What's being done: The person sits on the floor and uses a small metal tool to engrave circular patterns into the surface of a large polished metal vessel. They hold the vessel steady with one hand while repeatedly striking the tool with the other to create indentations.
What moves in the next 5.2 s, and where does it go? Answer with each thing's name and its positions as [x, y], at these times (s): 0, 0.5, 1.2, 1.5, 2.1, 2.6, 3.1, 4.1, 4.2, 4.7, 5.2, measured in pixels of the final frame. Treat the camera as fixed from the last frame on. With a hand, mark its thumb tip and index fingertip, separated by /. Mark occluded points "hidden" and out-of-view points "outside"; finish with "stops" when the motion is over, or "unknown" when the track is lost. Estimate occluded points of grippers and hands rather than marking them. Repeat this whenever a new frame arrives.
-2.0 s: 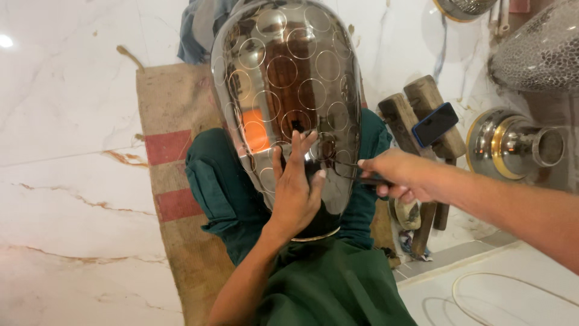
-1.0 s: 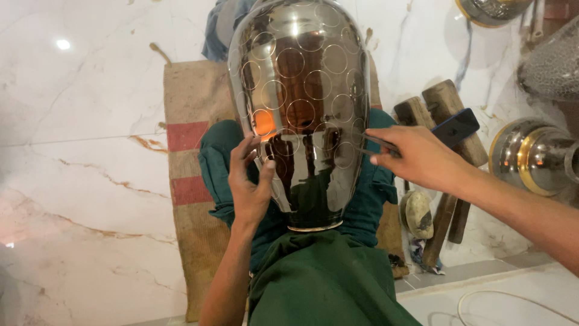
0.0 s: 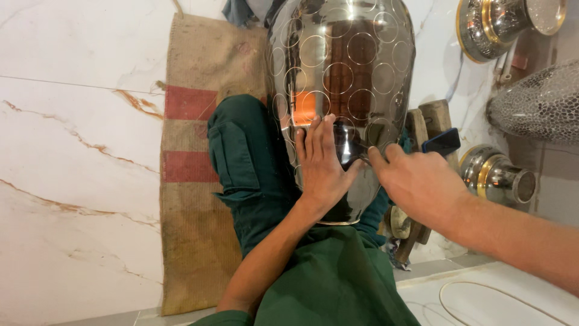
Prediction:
large polished metal vase with engraved circles: [340, 86] [338, 98] [336, 95] [340, 94] [342, 96] [342, 93] [342, 93] [342, 92] [342, 92] stops
small metal divider tool: [365, 154] [363, 156] [373, 156] [377, 159] [378, 165] [377, 162] [378, 163] [379, 163] [378, 163] [375, 159] [383, 156]
left hand: [361, 161]/[327, 117] [261, 144]/[245, 122] [287, 146]/[270, 120] [367, 170]/[331, 124] [363, 167]/[329, 126] [363, 167]/[330, 125] [364, 166]/[330, 125] [365, 166]/[332, 125] [366, 166]/[332, 126] [364, 165]/[331, 123] [306, 150]/[291, 124]
right hand: [395, 179]/[376, 148] [382, 173]/[365, 158] [401, 176]/[375, 148] [390, 183]/[382, 149] [386, 187]/[385, 156] [386, 187]/[384, 156] [386, 187]/[386, 156] [387, 187]/[387, 156] [387, 188]/[387, 156] [400, 185]/[381, 152] [404, 177]/[380, 148]

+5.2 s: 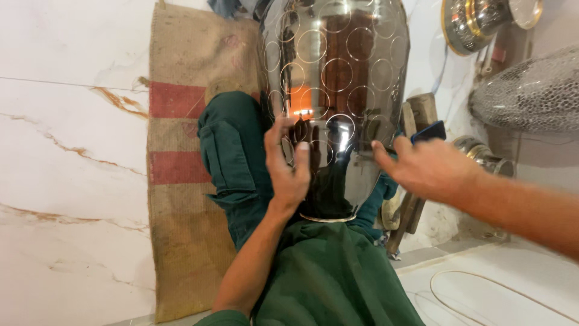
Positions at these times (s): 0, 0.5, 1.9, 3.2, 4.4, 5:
large polished metal vase with engraved circles: [333, 88] [333, 90] [356, 93] [378, 97] [352, 97] [342, 97]
small metal divider tool: [378, 151] [362, 159] [400, 184] [356, 175] [355, 173] [374, 183]
left hand: [302, 146]/[285, 120] [260, 135]/[246, 116] [330, 165]/[320, 134] [349, 182]/[357, 134] [304, 165]/[307, 134] [348, 178]/[340, 141]
right hand: [399, 171]/[375, 143] [365, 159]/[376, 180] [395, 196]/[402, 173] [363, 187]/[368, 181] [376, 193]/[373, 188] [379, 199]/[378, 172]

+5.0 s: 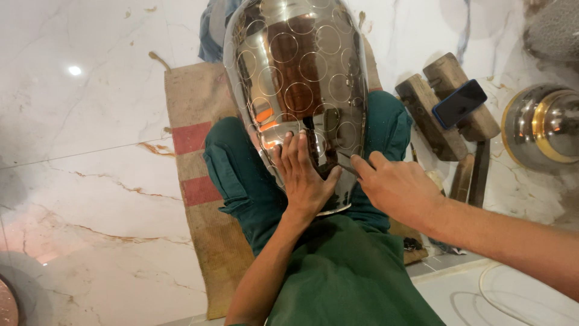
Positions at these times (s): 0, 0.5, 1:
small metal divider tool: [353, 168] [342, 162] [365, 168]
left hand: [339, 169]/[302, 136] [341, 170]/[305, 133] [272, 171]/[260, 155]
right hand: [363, 183]/[355, 156] [365, 176]/[357, 159] [364, 174]/[379, 168]

